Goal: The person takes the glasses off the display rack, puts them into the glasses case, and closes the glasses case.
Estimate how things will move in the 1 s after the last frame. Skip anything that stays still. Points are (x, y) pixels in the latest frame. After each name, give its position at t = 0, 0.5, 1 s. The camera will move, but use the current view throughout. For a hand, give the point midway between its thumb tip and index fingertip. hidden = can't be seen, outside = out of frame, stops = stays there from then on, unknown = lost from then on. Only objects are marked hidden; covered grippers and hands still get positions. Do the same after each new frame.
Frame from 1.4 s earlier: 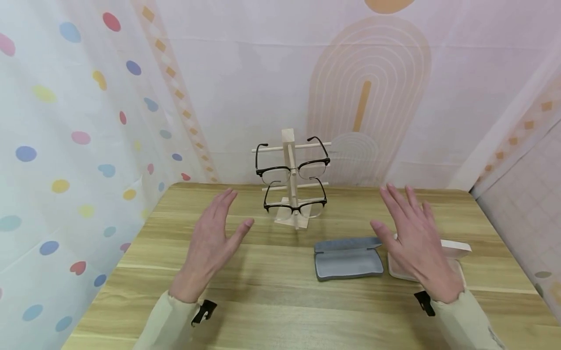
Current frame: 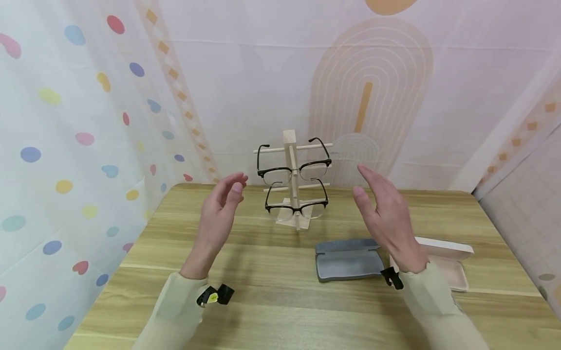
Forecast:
left hand: (231, 179) (234, 171) (240, 167)
right hand: (343, 176) (337, 165) (329, 156)

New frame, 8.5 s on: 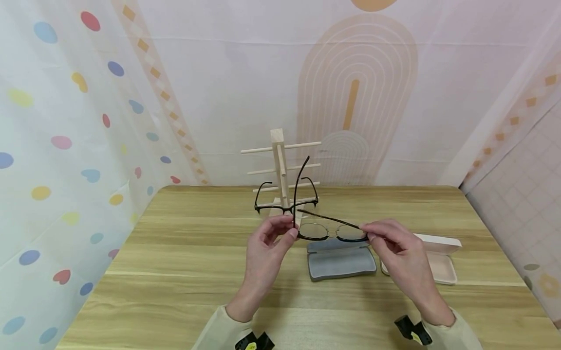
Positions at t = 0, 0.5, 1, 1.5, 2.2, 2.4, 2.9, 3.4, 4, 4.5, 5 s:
black half-rim glasses with black temples: (332, 231) (332, 231) (333, 231) (332, 231) (331, 232) (330, 232) (331, 232) (333, 234) (336, 237) (339, 241) (341, 247)
left hand: (283, 225) (283, 225) (284, 225) (285, 226) (286, 230) (286, 231) (287, 234) (290, 234) (292, 237) (295, 242) (295, 245)
right hand: (352, 230) (352, 232) (352, 232) (351, 233) (349, 231) (349, 230) (350, 231) (352, 231) (355, 235) (358, 238) (360, 242)

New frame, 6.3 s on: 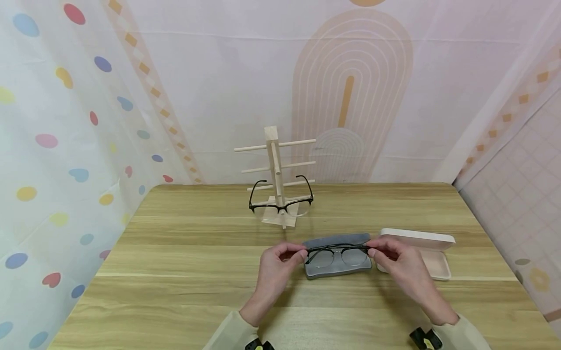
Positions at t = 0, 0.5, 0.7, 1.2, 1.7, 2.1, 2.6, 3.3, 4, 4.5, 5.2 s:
black half-rim glasses with black temples: (337, 252) (338, 255) (337, 256) (337, 257) (336, 259) stops
left hand: (294, 250) (295, 253) (295, 254) (295, 256) (295, 256) (294, 254) (294, 255) (286, 249) (294, 236) (297, 240) (293, 245)
right hand: (353, 247) (352, 247) (351, 249) (350, 250) (349, 252) (349, 254) (350, 254) (360, 250) (350, 237) (346, 239) (342, 242)

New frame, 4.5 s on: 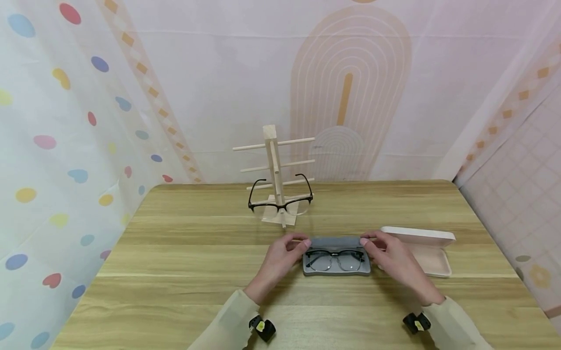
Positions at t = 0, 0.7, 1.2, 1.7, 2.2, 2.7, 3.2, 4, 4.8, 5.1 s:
left hand: (296, 239) (293, 244) (293, 249) (294, 252) (294, 254) (293, 257) (293, 257) (273, 243) (237, 226) (229, 217)
right hand: (346, 238) (342, 241) (343, 247) (344, 251) (343, 255) (343, 257) (343, 257) (348, 236) (333, 218) (324, 211)

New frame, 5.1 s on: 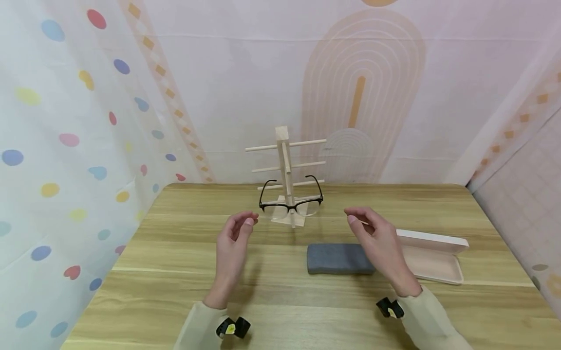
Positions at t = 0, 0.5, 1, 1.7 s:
left hand: (241, 216) (236, 202) (243, 198) (247, 199)
right hand: (334, 213) (322, 202) (316, 194) (308, 189)

